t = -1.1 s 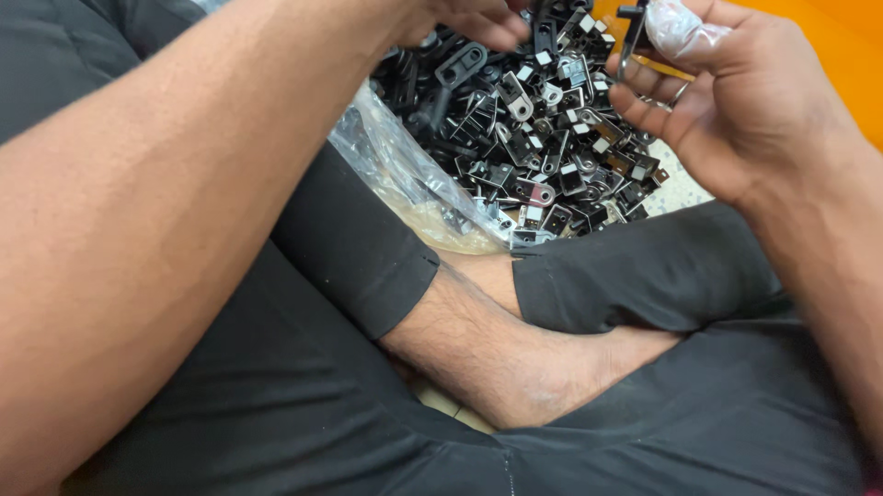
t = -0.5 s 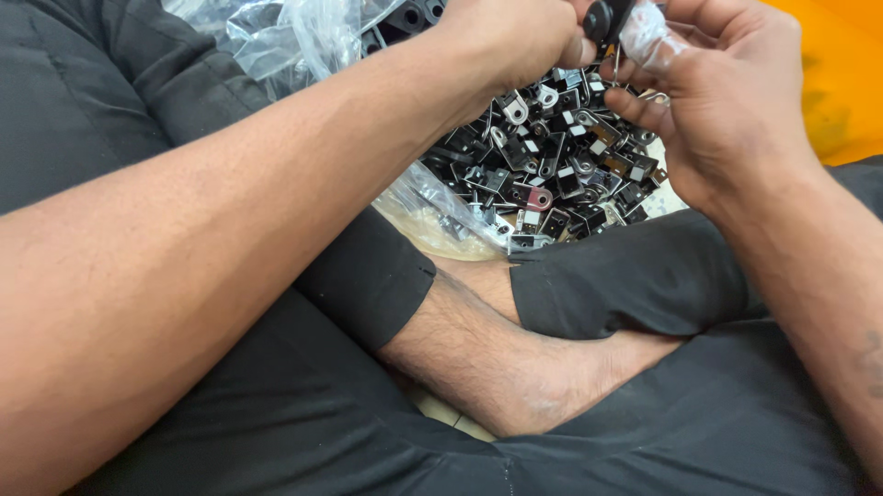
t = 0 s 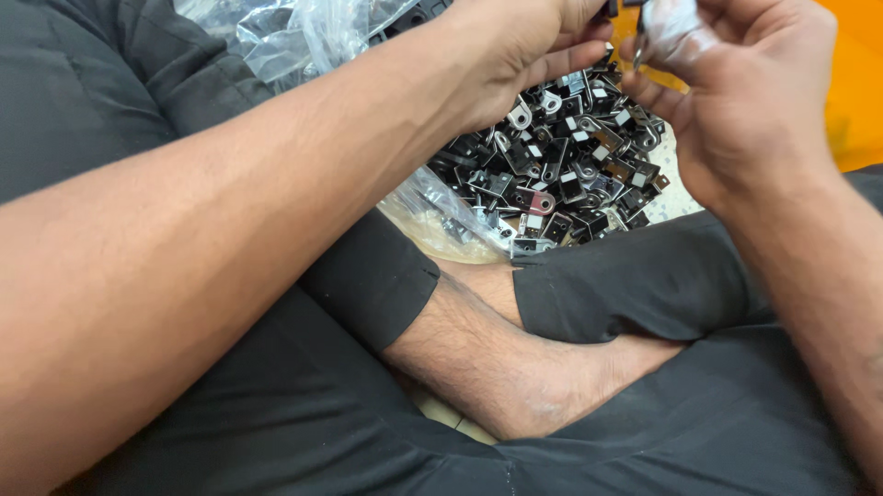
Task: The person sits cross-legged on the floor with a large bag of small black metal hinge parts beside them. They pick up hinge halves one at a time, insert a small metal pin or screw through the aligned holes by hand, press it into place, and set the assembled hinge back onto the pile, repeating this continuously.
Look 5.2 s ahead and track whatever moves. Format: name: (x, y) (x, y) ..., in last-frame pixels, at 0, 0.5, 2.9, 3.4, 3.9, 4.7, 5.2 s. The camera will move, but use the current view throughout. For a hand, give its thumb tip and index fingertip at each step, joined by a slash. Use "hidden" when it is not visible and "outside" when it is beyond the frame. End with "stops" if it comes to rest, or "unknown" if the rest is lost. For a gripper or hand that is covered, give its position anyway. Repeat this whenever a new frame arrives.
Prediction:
black plastic hinge half: (608, 8) hidden (608, 43) (621, 53) (623, 62) (624, 42) (626, 29)
left hand: outside/(617, 8) outside/(616, 9) (630, 21)/(623, 19) (626, 11)/(621, 20) (648, 6)/(652, 21) (644, 3)/(633, 15) (624, 32)/(629, 40)
right hand: (650, 28)/(656, 10) (652, 18)/(659, 2) (679, 24)/(675, 1) (667, 17)/(658, 11) (692, 5)/(681, 3) (669, 15)/(658, 8) (669, 15)/(648, 15)

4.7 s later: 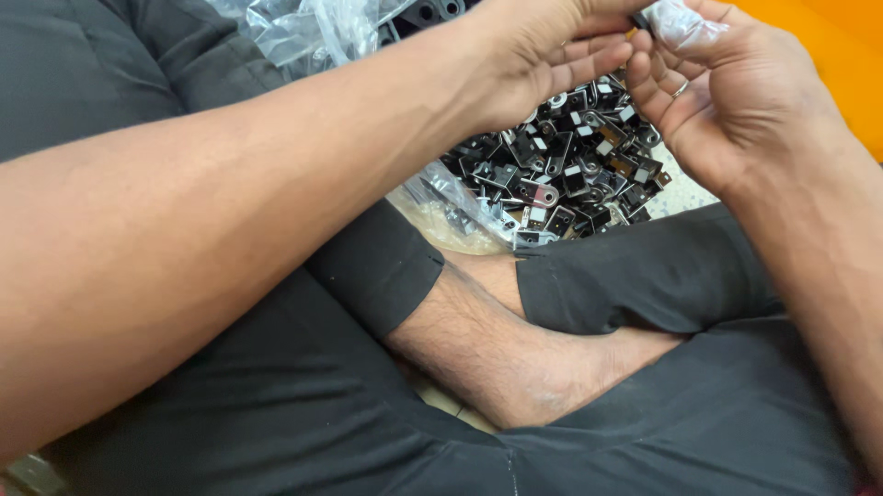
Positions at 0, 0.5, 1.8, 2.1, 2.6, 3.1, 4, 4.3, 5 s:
metal hinge bracket: hidden hidden hidden hidden (524, 94) (628, 10) (644, 50) stops
black plastic hinge half: hidden hidden hidden hidden outside hidden hidden hidden (635, 23)
left hand: outside/(639, 12) (630, 28)/(634, 36) (581, 123)/(559, 109) (505, 25)/(516, 15) (471, 37)/(470, 26) (607, 3)/(612, 7) outside/(635, 15) outside/(640, 7) outside/(627, 21)
right hand: (676, 11)/(664, 3) (676, 11)/(654, 10) outside (619, 54)/(599, 27) (535, 110)/(525, 77) outside (671, 24)/outside (680, 30)/outside (662, 24)/(672, 21)

